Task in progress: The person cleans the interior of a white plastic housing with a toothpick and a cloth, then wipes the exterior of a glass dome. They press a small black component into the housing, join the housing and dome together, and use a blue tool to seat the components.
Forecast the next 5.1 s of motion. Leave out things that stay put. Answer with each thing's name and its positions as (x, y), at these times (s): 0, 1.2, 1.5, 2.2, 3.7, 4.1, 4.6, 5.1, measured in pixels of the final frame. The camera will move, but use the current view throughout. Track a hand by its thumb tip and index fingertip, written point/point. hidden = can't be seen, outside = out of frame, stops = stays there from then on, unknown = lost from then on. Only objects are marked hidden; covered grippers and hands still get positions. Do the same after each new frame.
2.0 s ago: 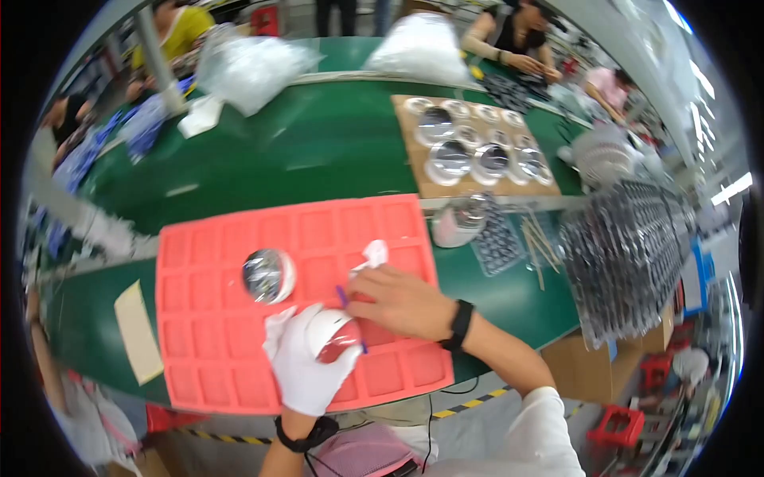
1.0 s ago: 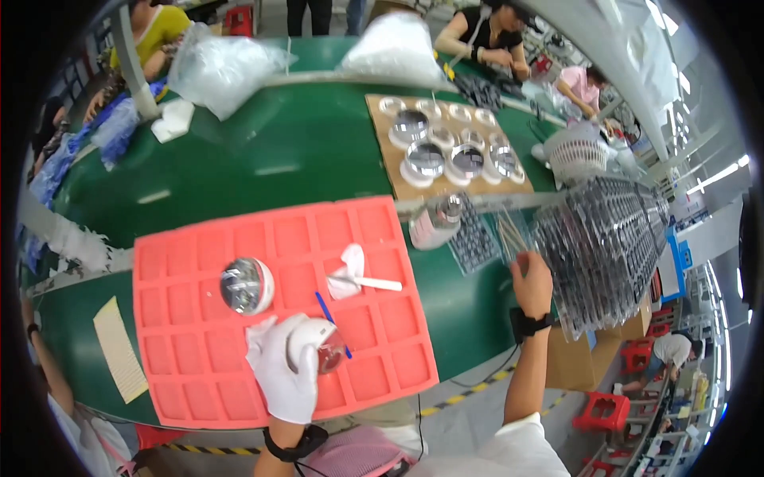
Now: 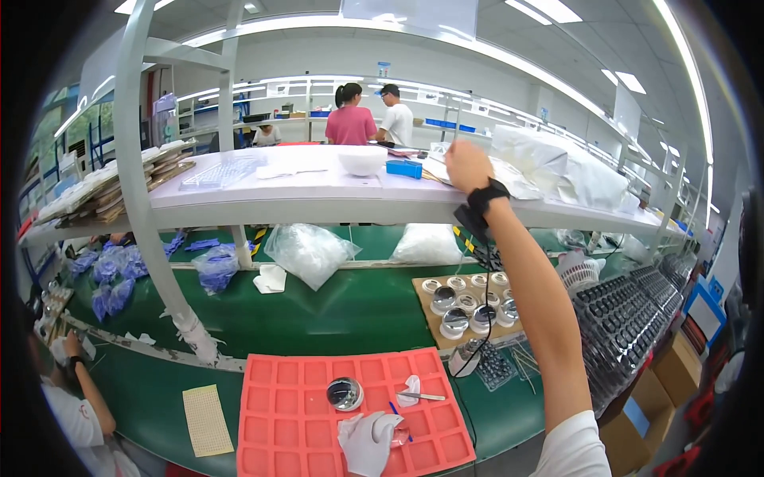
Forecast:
long wooden toothpick: hidden (420, 403) (417, 405) (410, 406) (406, 383) (400, 384) (400, 387) (384, 388)
left hand: (395, 432)/(379, 415) (403, 446)/(384, 415) (397, 442)/(389, 422) (393, 444)/(380, 412) (385, 457)/(386, 418) (406, 443)/(383, 413) (400, 443)/(390, 412) (386, 432)/(385, 416)
right hand: (446, 154)/(452, 153) (406, 417)/(400, 413) (402, 431)/(401, 422) (400, 433)/(401, 421) (405, 376)/(387, 376) (407, 363)/(403, 381) (414, 360)/(408, 388) (420, 373)/(411, 413)

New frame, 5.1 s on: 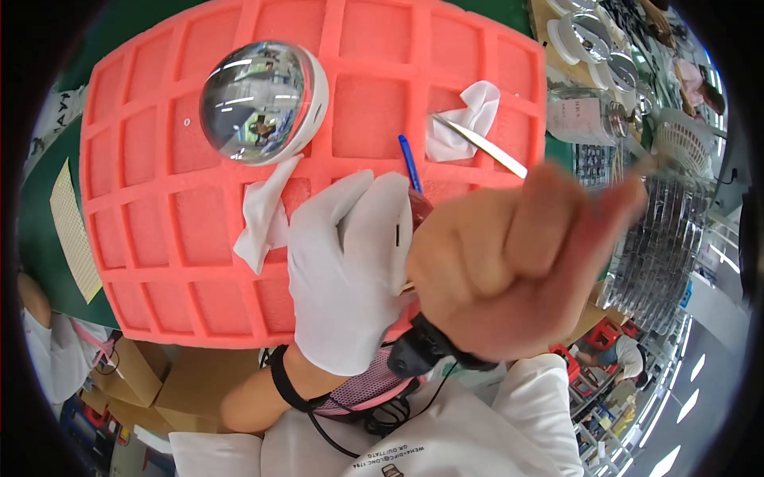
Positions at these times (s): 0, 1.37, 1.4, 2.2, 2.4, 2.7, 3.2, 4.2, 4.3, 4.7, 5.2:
glass dome with white housing: (407, 229) (432, 228) (430, 229) (421, 224) (422, 227) (413, 222) (415, 227) (401, 270) (413, 246) (409, 243) (406, 271)
long wooden toothpick: (525, 224) (542, 204) (540, 214) (559, 228) (550, 214) (559, 223) (545, 208) (530, 165) (521, 158) (533, 169) (545, 187)
left hand: (385, 220)/(398, 190) (392, 224)/(406, 184) (392, 223)/(405, 184) (387, 223)/(402, 182) (382, 219)/(397, 180) (381, 229)/(396, 191) (386, 216)/(396, 191) (373, 220)/(385, 180) (380, 215)/(395, 177) (381, 218)/(392, 175) (380, 214)/(388, 178)
right hand: (660, 220)/(515, 300) (648, 166)/(570, 218) (651, 171)/(569, 223) (657, 186)/(558, 240) (642, 210)/(568, 223) (651, 192)/(549, 221) (661, 181)/(544, 234) (618, 112)/(527, 178) (611, 105)/(532, 181) (644, 117)/(531, 184) (639, 106)/(533, 174)

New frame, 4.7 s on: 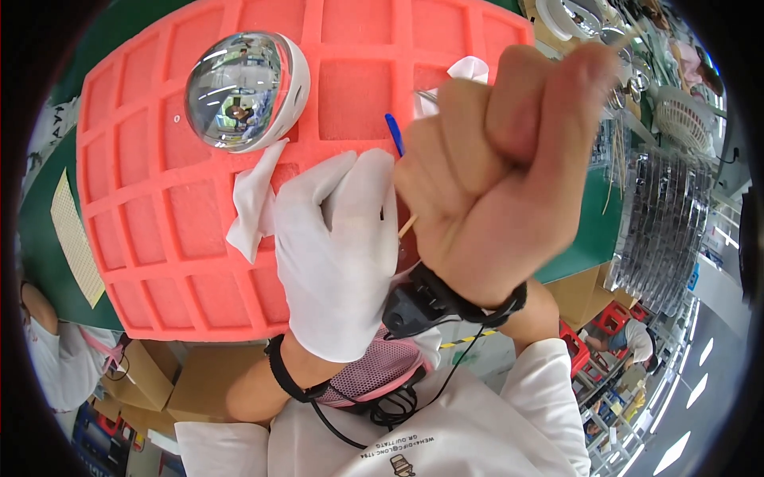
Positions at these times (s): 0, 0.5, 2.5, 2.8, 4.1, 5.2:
glass dome with white housing: (400, 227) (396, 254) (405, 233) (398, 240) (398, 221) (397, 231)
long wooden toothpick: (513, 134) (529, 153) (518, 135) (518, 153) (513, 128) (524, 142)
right hand: (629, 71)/(513, 150) (624, 62)/(515, 140) (607, 72)/(519, 154) (614, 89)/(513, 174) (579, 69)/(511, 166) (610, 72)/(523, 155)

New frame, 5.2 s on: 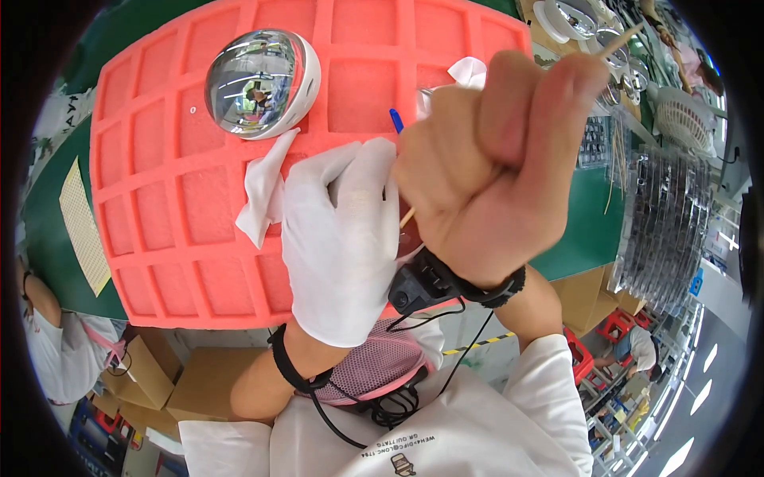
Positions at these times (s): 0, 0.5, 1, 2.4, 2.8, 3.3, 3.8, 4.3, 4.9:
glass dome with white housing: (401, 221) (401, 207) (398, 221) (389, 209) (387, 209) (382, 209) (369, 212) (375, 207) (372, 205)
long wooden toothpick: (516, 126) (510, 125) (508, 137) (521, 93) (524, 100) (516, 101) (504, 102) (495, 103) (488, 108)
left hand: (379, 188)/(381, 149) (372, 185)/(379, 144) (376, 188)/(378, 144) (404, 234)/(394, 150) (387, 199)/(387, 167) (383, 236)/(399, 173) (372, 245)/(391, 159) (387, 234)/(391, 150) (387, 237)/(373, 148)
right hand: (591, 60)/(516, 139) (604, 84)/(501, 175) (598, 81)/(511, 147) (569, 46)/(552, 103) (572, 42)/(553, 111) (568, 42)/(553, 106) (552, 34)/(537, 100) (542, 34)/(526, 101) (532, 32)/(509, 93)

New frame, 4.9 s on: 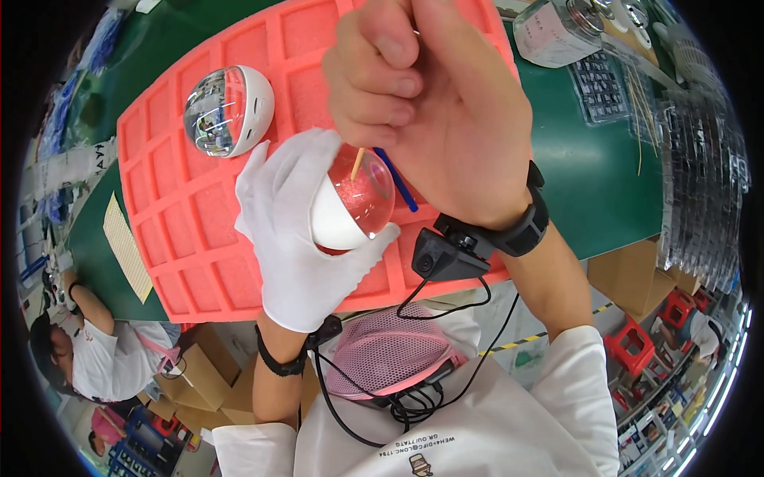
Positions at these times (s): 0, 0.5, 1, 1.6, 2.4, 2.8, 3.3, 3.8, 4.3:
glass dome with white housing: (352, 200) (347, 217) (355, 197) (340, 209) (331, 209) (336, 212) (336, 213) (350, 204) (352, 205)
long wooden toothpick: (389, 78) (361, 101) (444, 15) (387, 24) (302, 69) (311, 83) (314, 82) (362, 55) (357, 53)
left hand: (381, 230)/(335, 147) (368, 249)/(320, 166) (382, 233)/(355, 155) (373, 248)/(322, 158) (377, 235)/(302, 155) (377, 238)/(309, 158) (379, 237)/(313, 159) (365, 239)/(316, 152) (320, 179)/(320, 159)
right hand: outside/(396, 53) (349, 87)/(330, 136) outside/(398, 48) (342, 43)/(330, 56) (305, 99)/(313, 137) (300, 132)/(323, 156) (301, 121)/(322, 149) (348, 33)/(355, 85) (342, 31)/(357, 88)

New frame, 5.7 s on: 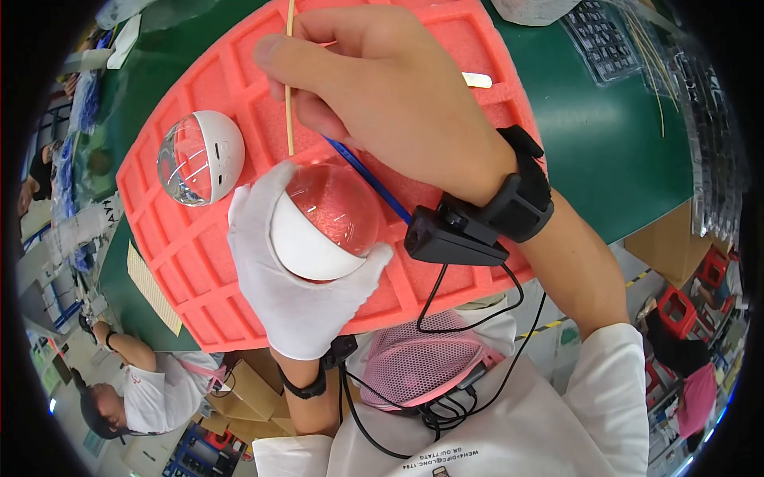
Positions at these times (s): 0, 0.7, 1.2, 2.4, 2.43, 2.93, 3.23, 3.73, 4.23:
glass dome with white housing: (325, 222) (213, 296) (215, 307) (213, 350) (216, 370) (398, 298) hidden hidden hidden
long wooden toothpick: (289, 54) (316, 26) (305, 25) (295, 84) (295, 84) (295, 84) hidden hidden hidden
left hand: (372, 249)/(288, 175) (145, 367)/(213, 200) (133, 323)/(213, 209) (229, 381)/(190, 255) (265, 391)/(177, 289) (432, 327)/(374, 290) unknown
right hand: (260, 48)/(286, 89) (290, 41)/(313, 88) (281, 38)/(307, 86) (314, 186)/(349, 161) (302, 221)/(330, 189) (462, 205)/(361, 204) unknown

